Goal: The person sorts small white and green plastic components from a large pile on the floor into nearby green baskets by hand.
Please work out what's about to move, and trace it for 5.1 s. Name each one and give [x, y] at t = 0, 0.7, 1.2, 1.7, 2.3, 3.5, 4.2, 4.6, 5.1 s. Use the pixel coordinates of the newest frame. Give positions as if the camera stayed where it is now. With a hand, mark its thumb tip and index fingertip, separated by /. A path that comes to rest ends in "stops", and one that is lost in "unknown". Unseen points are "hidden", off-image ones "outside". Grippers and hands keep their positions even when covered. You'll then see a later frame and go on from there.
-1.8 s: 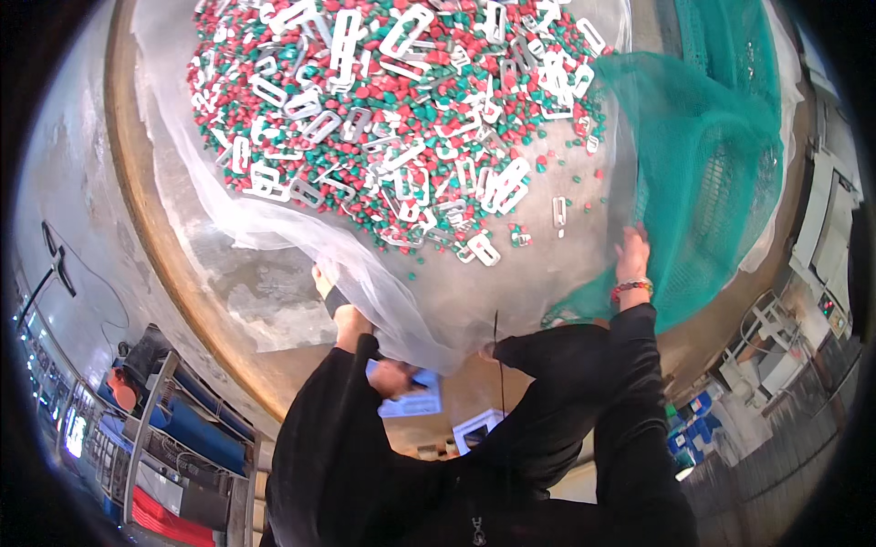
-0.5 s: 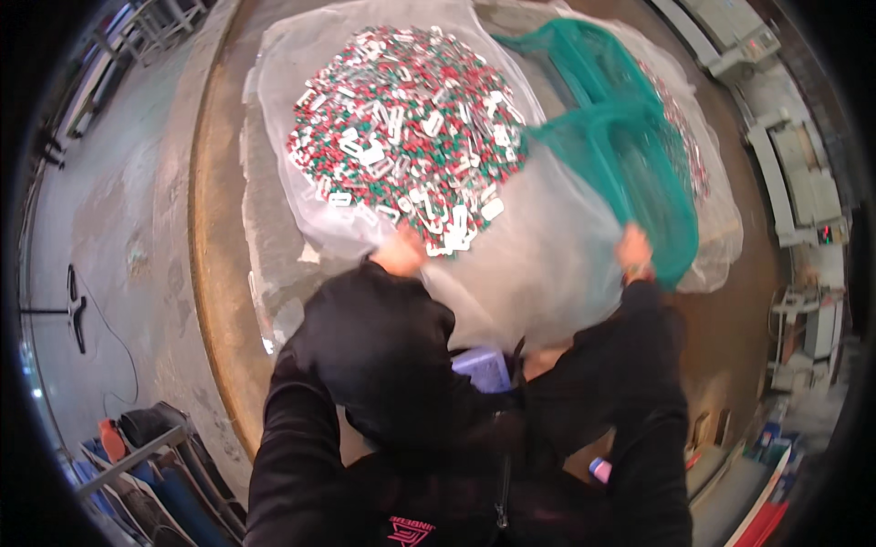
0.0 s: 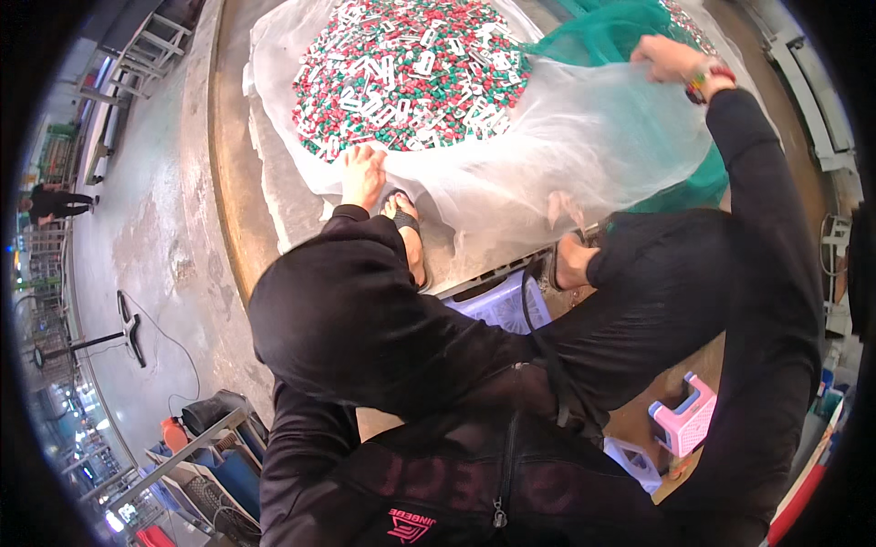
white mesh sheet: [445, 116] [421, 107] stops
left hand: [376, 166]/[383, 154] [408, 210]/[436, 200] [461, 167]/[458, 166] [423, 87]/[432, 81] [468, 168]/[458, 169] [457, 174]/[461, 177] [450, 191]/[441, 190] [451, 172]/[453, 182] [464, 157]/[459, 169]
right hand: [656, 80]/[636, 61] [615, 118]/[600, 97] [492, 167]/[500, 161] [482, 164]/[481, 162] [481, 163]/[474, 150] [472, 151]/[468, 159] [458, 179]/[459, 176] [464, 152]/[461, 154] [464, 143]/[466, 151]

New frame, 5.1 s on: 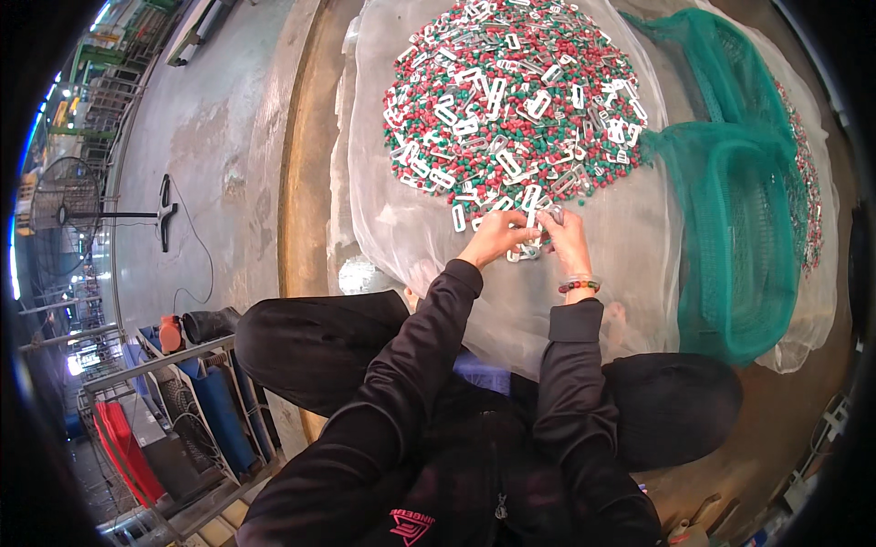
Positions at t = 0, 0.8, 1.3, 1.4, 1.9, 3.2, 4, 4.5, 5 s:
silvery white slotted buckle: hidden hidden hidden hidden hidden [541, 212] [736, 238] stops
handful of silvery white buckles: hidden hidden hidden hidden hidden hidden hidden [521, 230] [537, 220]
left hand: [535, 227]/[525, 233] [492, 184]/[495, 197] [496, 210]/[498, 212] [505, 217]/[488, 213] [518, 190]/[507, 195] [482, 217]/[483, 212] [496, 217]/[494, 221] [440, 176]/[454, 167] [479, 227]/[470, 210]
right hand: [541, 212]/[540, 218] [542, 245]/[546, 237] [518, 258]/[533, 250] [520, 247]/[532, 248] [557, 239]/[557, 219] [534, 219]/[535, 212] [521, 256]/[525, 246] [526, 242]/[534, 222] [525, 221]/[526, 220]

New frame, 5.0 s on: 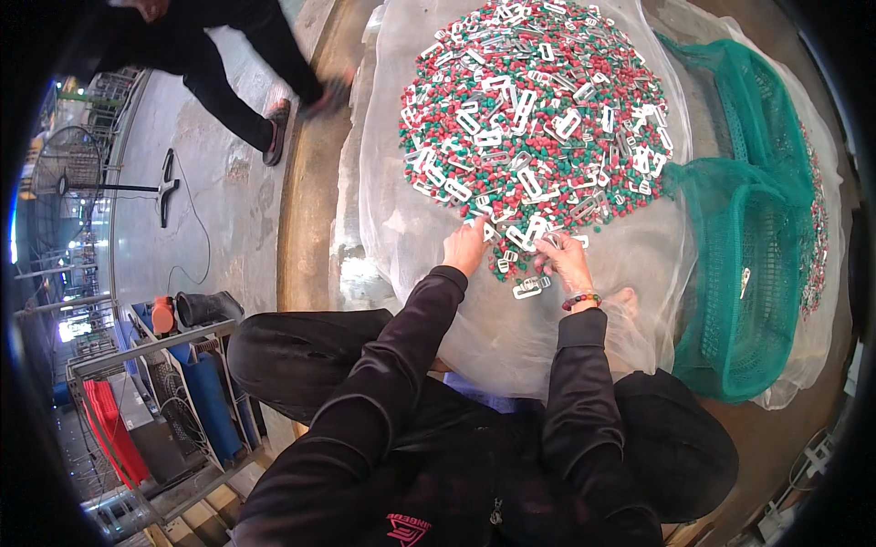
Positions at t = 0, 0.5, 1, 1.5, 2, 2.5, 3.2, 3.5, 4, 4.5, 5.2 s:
handful of silvery white buckles: [550, 243] [555, 232] [557, 230] [565, 233] [578, 246] [563, 219] [584, 256] [526, 234] [549, 230] [557, 246] [586, 239]
left hand: [489, 242]/[481, 223] [507, 229]/[515, 195] [537, 247]/[532, 228] [525, 229]/[526, 226] [508, 238]/[504, 234] [522, 210]/[538, 220] [466, 214]/[457, 214] [483, 242]/[466, 240] [474, 227]/[452, 220] [475, 224]/[462, 221] [563, 204]/[573, 191]
right hand: [538, 243]/[539, 241] [544, 239]/[543, 226] [549, 233]/[548, 220] [562, 226]/[557, 219] [561, 239]/[566, 234] [557, 201]/[553, 201] [586, 235]/[581, 233] [514, 237]/[518, 220] [533, 226]/[536, 206] [573, 230]/[561, 215] [621, 230]/[602, 210]

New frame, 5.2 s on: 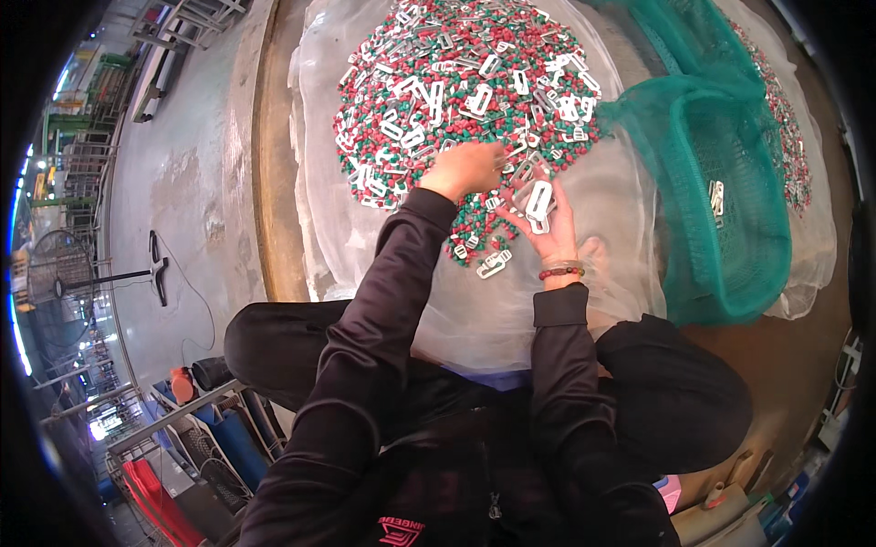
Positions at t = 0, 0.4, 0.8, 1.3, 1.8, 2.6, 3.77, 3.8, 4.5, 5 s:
handful of silvery white buckles: [537, 201] [673, 162] [723, 197] stops
handful of small silvery clips: hidden hidden hidden [513, 249] [497, 202] [507, 234] hidden hidden [584, 215] hidden
left hand: [488, 173]/[497, 158] [520, 209]/[510, 191] [474, 244]/[475, 236] [474, 239]/[466, 232] [469, 252]/[452, 246] [460, 236]/[448, 233] [507, 208]/[508, 206] [513, 213]/[513, 207] [493, 209]/[489, 204] [466, 192]/[463, 189]
right hand: [557, 180]/[533, 168] [698, 161]/[686, 140] [709, 178]/[718, 174] [507, 250]/[509, 242] [491, 207]/[491, 198] [502, 241]/[507, 240] [517, 188]/[500, 187] [522, 182]/[502, 182] [601, 196]/[585, 192] [557, 166]/[557, 154]

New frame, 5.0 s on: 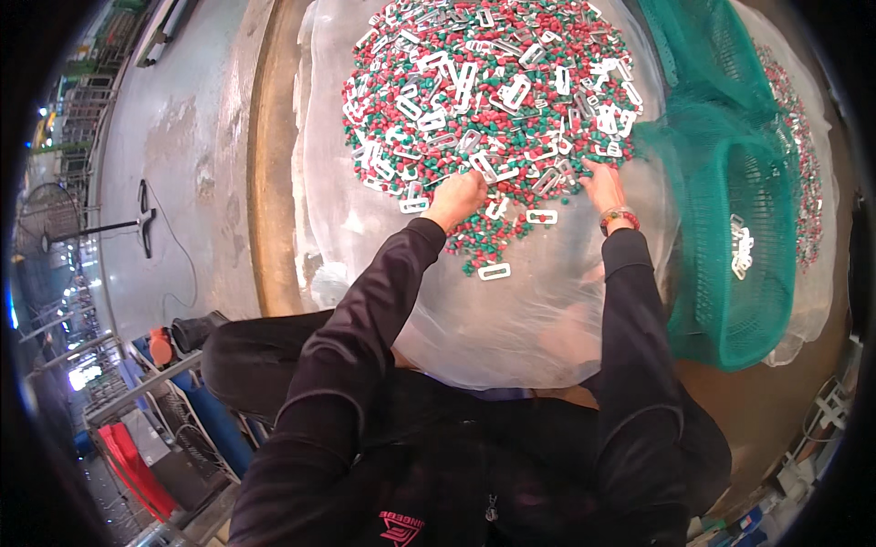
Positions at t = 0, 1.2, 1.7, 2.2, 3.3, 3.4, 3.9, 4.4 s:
handful of small silvery clips: hidden [573, 191] [603, 227] [551, 173] [608, 155] [605, 156] [623, 193] [631, 203]
left hand: [483, 189]/[480, 185] [460, 235]/[464, 226] [510, 220]/[506, 222] [546, 141]/[541, 158] [536, 97]/[539, 112] [573, 101]/[568, 108] [599, 149]/[589, 144] [518, 115]/[525, 109]
right hand: [584, 177]/[586, 164] [570, 196]/[573, 184] [619, 205]/[605, 216] [543, 175]/[550, 173] [602, 153]/[610, 152] [598, 155]/[606, 155] [635, 171]/[617, 171] [641, 176]/[636, 190]

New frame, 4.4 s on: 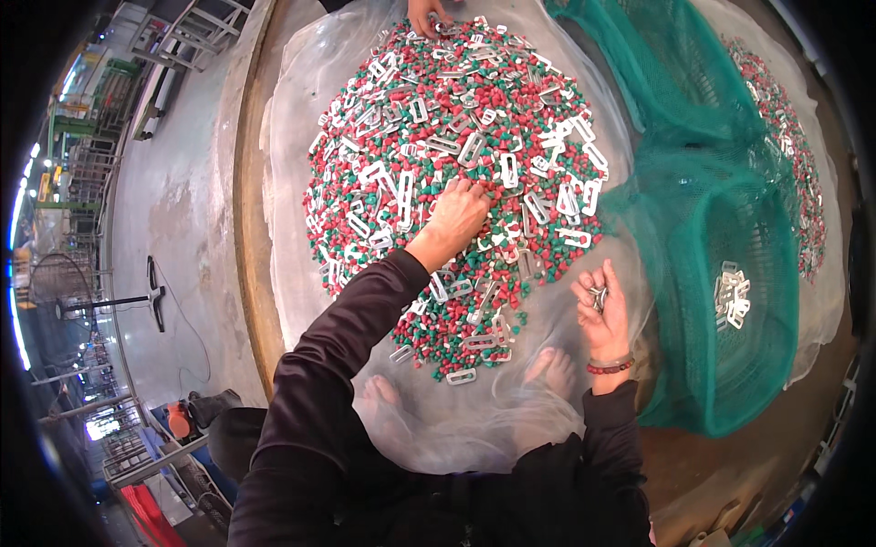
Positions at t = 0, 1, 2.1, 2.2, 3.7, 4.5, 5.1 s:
green basket lined with netting: [736, 293] [736, 293] [736, 293] [736, 293] [747, 298] [716, 223] [716, 223]
handful of small silvery clips: [597, 297] [542, 309] [549, 313] [538, 316] hidden hidden hidden
left hand: [473, 212]/[480, 203] [465, 276]/[461, 263] [482, 247]/[495, 215] [491, 253]/[505, 211] [413, 294]/[413, 275] [416, 314]/[403, 312] [493, 298]/[488, 287]
right hand: [607, 263]/[602, 282] [534, 285]/[527, 297] [556, 296]/[539, 288] [545, 293]/[529, 288] [692, 371]/[726, 335] [650, 255]/[692, 210] [528, 315]/[526, 282]

